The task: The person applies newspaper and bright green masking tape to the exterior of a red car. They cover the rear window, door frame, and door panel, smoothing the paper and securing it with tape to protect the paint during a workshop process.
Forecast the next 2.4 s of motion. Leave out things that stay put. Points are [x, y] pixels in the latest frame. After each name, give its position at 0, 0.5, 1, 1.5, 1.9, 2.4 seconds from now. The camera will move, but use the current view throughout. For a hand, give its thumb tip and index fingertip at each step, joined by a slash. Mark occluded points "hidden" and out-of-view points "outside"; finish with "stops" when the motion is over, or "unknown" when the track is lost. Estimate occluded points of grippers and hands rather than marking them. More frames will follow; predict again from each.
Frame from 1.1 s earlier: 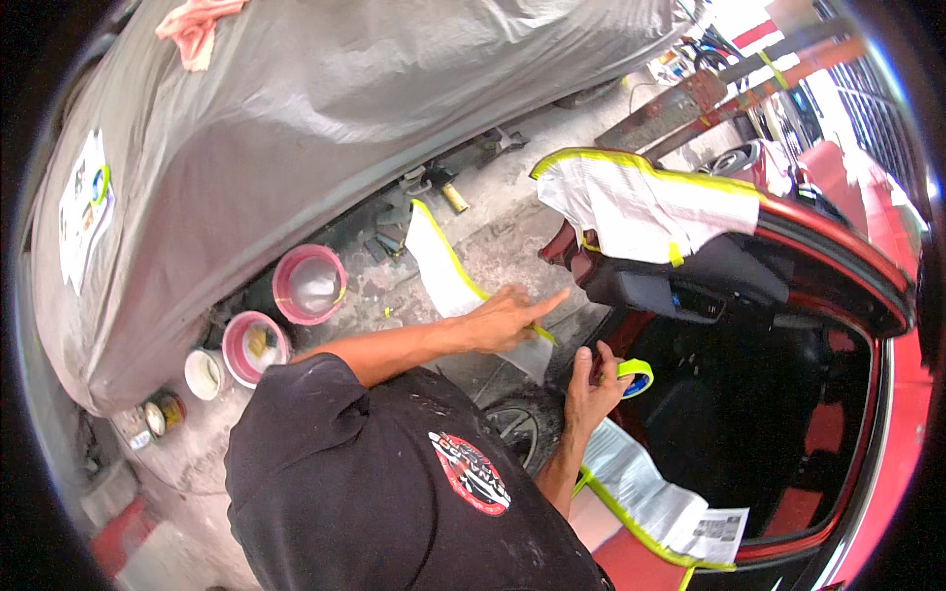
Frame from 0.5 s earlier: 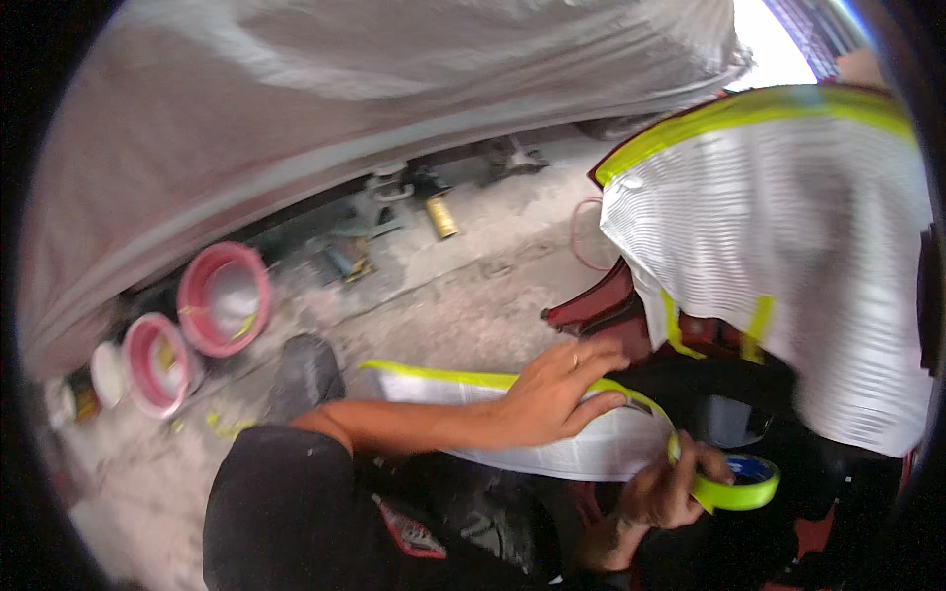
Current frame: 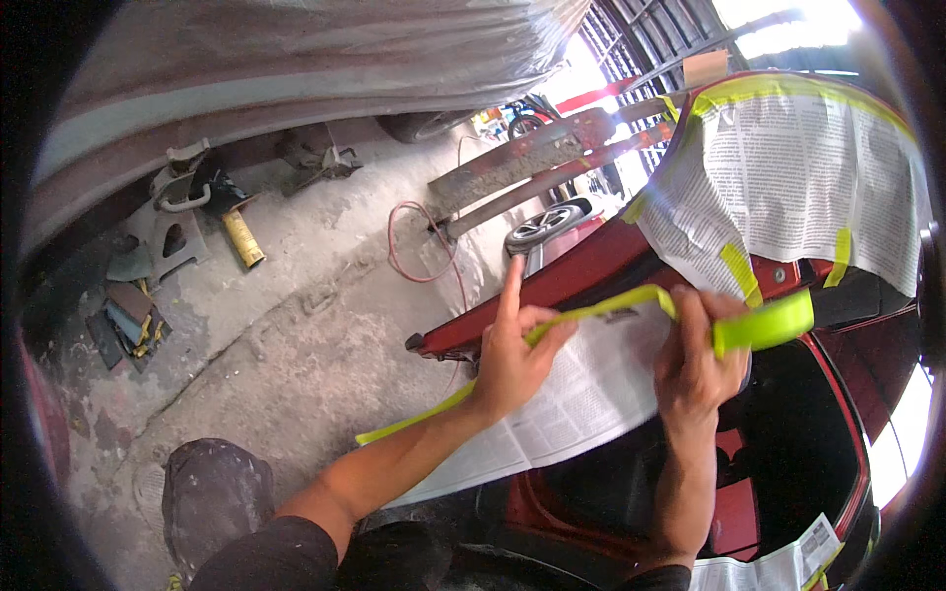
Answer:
bright green masking tape roll: [764, 322] [733, 259] [733, 249] [720, 272] [768, 206] [743, 204]
newspaper strip with green tape edge: [559, 392] [553, 350] [560, 352] [554, 355] [575, 331] [565, 333]
left hand: [570, 322]/[561, 287] [585, 290]/[578, 280] [577, 292]/[567, 279] [570, 288]/[551, 265] [600, 261]/[579, 249] [593, 253]/[577, 251]
right hand: [683, 322]/[680, 289] [658, 284]/[665, 260] [642, 280]/[667, 270] [663, 324]/[670, 301] [697, 249]/[702, 232] [673, 244]/[682, 234]

